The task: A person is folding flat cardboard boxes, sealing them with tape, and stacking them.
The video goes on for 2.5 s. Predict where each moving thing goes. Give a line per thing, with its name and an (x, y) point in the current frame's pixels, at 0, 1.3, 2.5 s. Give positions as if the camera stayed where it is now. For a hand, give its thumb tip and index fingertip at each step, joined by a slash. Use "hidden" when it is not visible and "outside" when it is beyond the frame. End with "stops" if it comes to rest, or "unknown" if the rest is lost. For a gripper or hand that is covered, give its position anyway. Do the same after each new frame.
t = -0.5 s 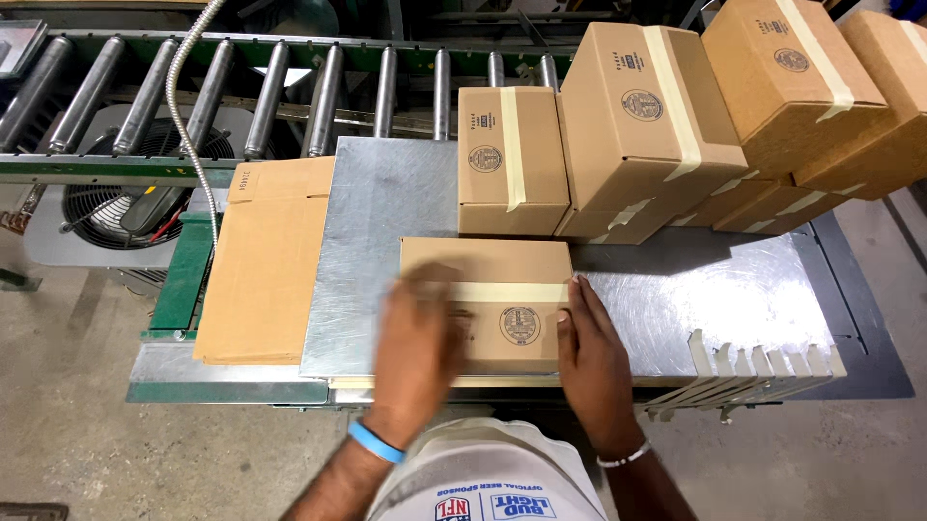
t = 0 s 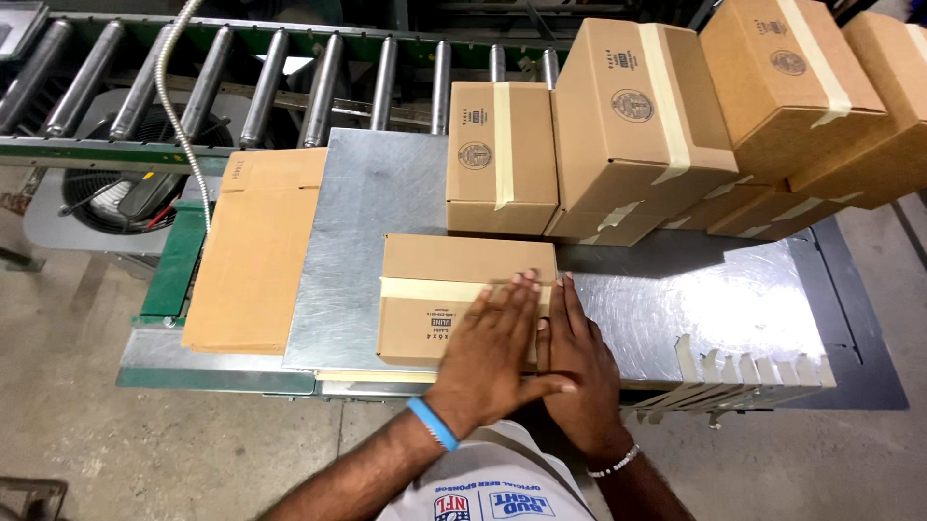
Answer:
small taped cardboard box: (466, 298) (471, 325) (416, 308)
left hand: (577, 388)/(540, 290) (402, 335)/(381, 284) (391, 333)/(328, 283)
right hand: (531, 330)/(560, 280) (554, 338)/(590, 279) (507, 390)/(531, 291)

